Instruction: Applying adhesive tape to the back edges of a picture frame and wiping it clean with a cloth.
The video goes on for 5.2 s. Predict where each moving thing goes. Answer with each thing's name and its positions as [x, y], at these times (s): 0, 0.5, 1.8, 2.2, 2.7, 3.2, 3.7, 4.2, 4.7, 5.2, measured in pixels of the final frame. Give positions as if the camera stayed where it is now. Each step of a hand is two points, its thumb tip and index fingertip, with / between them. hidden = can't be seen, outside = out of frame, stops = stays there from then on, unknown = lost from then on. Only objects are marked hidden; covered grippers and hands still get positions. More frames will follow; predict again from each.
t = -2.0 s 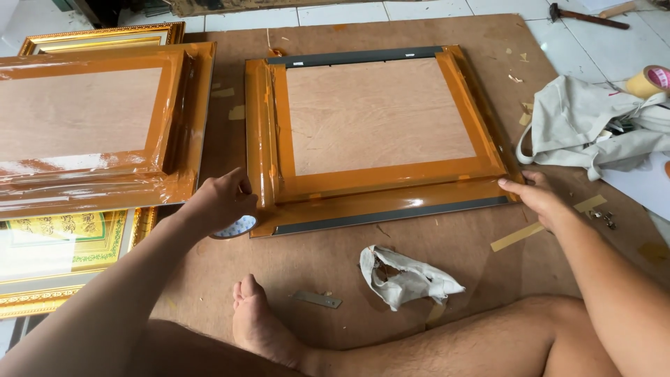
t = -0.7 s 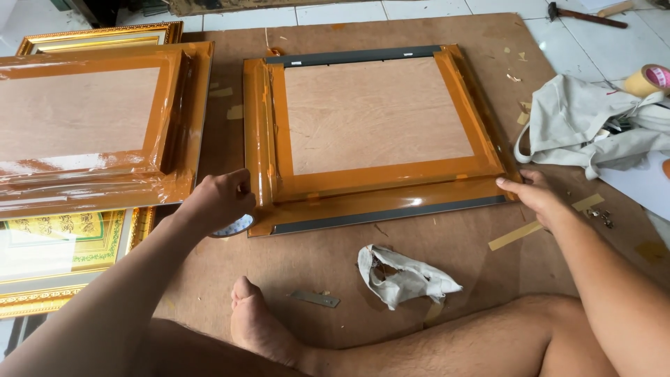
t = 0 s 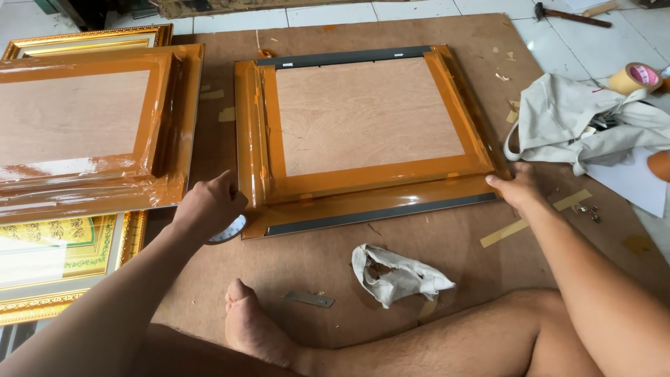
small white rag: [399, 276] [388, 277] [435, 215] [428, 210] [435, 223] [437, 223] [452, 220] [448, 214] [414, 225] [407, 227]
right hand: [486, 178]/[515, 167] [359, 276]/[374, 244] [436, 215]/[443, 190] [427, 211]/[429, 191] [439, 208]/[436, 186] [443, 209]/[439, 184] [476, 200]/[455, 179] [464, 204]/[468, 189] [435, 209]/[436, 198] [415, 198]/[418, 195]

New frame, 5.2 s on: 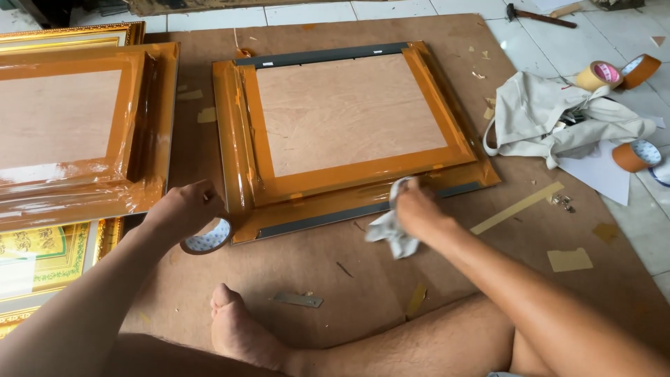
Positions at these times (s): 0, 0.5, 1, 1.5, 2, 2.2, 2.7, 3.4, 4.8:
brown packing tape roll: [206, 235] [215, 233] [216, 233] [229, 212] [227, 237] [221, 238] [216, 236] [225, 240] [222, 243]
small white rag: [394, 225] [437, 203] [408, 214] [428, 205] [426, 205] [424, 205] [424, 204] [392, 206] [306, 225]
left hand: [213, 200]/[209, 210] [237, 211]/[231, 209] [239, 210]/[229, 213] [220, 196]/[232, 199] [240, 219]/[234, 212] [235, 220]/[231, 214] [227, 216]/[219, 215] [243, 220]/[238, 216] [236, 223]/[233, 220]
right hand: [400, 196]/[403, 193] [455, 191]/[463, 176] [423, 193]/[427, 181] [437, 191]/[444, 162] [434, 191]/[444, 160] [436, 192]/[444, 161] [432, 192]/[443, 161] [404, 193]/[400, 179] [288, 235]/[271, 224]

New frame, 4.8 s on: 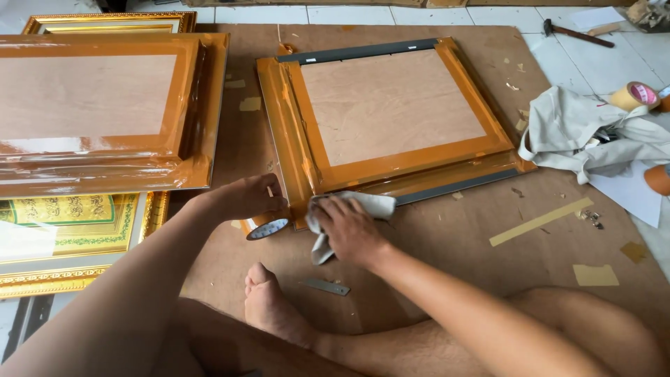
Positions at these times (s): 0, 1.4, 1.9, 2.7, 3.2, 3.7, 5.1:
brown packing tape roll: [266, 223] [254, 223] [254, 221] [253, 219] [255, 219] [258, 220] [284, 208]
small white rag: [345, 214] [362, 211] [328, 236] [316, 235] [430, 205] [353, 220] [486, 189]
left hand: [281, 205]/[276, 203] [265, 207]/[258, 207] [266, 203]/[260, 205] [263, 200]/[259, 204] [264, 199]/[260, 204] [266, 199]/[259, 206] [289, 210]/[295, 203]
right hand: [328, 221]/[312, 210] [351, 223]/[330, 213] [317, 234]/[300, 219] [301, 224]/[286, 215] [449, 207]/[441, 188] [330, 235]/[320, 221] [497, 193]/[502, 190]

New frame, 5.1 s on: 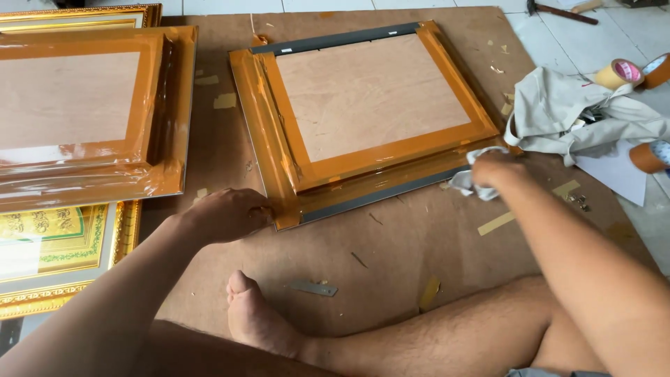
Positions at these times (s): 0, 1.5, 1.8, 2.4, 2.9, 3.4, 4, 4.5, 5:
brown packing tape roll: [258, 216] [227, 239] [225, 239] [224, 238] [221, 238] [220, 237] [223, 230] [264, 210] [303, 217]
small white rag: [473, 178] [392, 195] [392, 195] [392, 195] [392, 195] [392, 195] [388, 198] [365, 301] [365, 302]
metal cutter blade: [312, 288] [300, 292] [304, 291] [268, 211] [262, 213] [286, 249] [318, 295] stops
left hand: [262, 219]/[269, 209] [246, 229]/[241, 208] [240, 238]/[244, 206] [236, 237]/[243, 203] [232, 238]/[240, 204] [233, 241]/[239, 206] [221, 255]/[226, 222] [261, 240]/[259, 214] [306, 252]/[290, 225]
right hand: [485, 182]/[490, 178] [312, 303]/[309, 281] [307, 303]/[313, 296] [263, 222]/[274, 223] [263, 223]/[268, 222] [269, 242]/[276, 244] [376, 198]/[374, 161] [354, 241]/[363, 239] [337, 222]/[349, 209]

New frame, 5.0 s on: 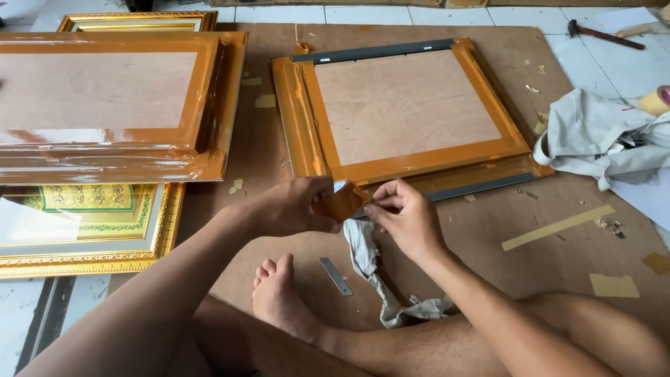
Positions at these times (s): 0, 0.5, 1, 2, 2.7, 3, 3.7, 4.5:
brown packing tape roll: [336, 201] [282, 203] [290, 218] [319, 185] [346, 197] [340, 193] [272, 181] [297, 183]
left hand: [337, 233]/[324, 208] [273, 227]/[270, 200] [280, 243]/[285, 215] [316, 209]/[308, 186] [337, 224]/[331, 200] [341, 227]/[334, 190] [263, 199]/[267, 168] [296, 199]/[291, 169]
right hand: [365, 211]/[377, 200] [338, 237]/[337, 220] [303, 267]/[319, 256] [375, 209]/[392, 193] [373, 182]/[370, 189] [373, 182]/[371, 190] [538, 148]/[535, 149] [547, 155]/[551, 153]

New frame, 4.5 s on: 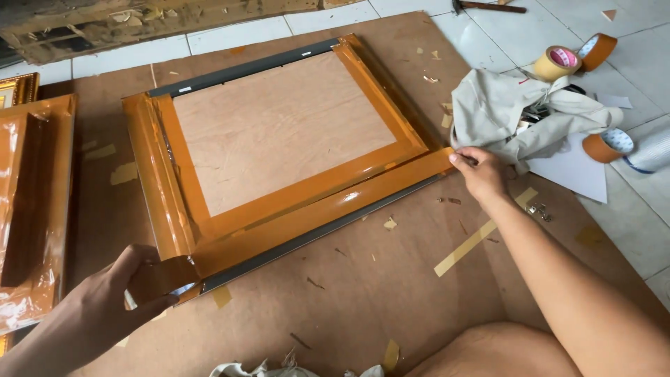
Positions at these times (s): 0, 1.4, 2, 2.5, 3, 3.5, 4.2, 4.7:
brown packing tape roll: [163, 283] [171, 287] [173, 284] [178, 283] [188, 281] [196, 276] [169, 282] [183, 268]
small white rag: [288, 370] [288, 370] [288, 370] [288, 370] [288, 370] [288, 370] outside [394, 238]
left hand: [165, 305]/[152, 268] [177, 312]/[166, 269] [178, 307]/[167, 269] [196, 295]/[186, 274] [207, 291]/[192, 269] [210, 289]/[194, 269] [185, 294]/[167, 259] [202, 289]/[182, 232]
right hand: [453, 159]/[457, 155] [457, 162]/[459, 155] [461, 162]/[457, 157] [449, 169]/[455, 145] [422, 183]/[430, 152] [378, 209]/[392, 171] [278, 369]/outside [421, 205]/[412, 185]

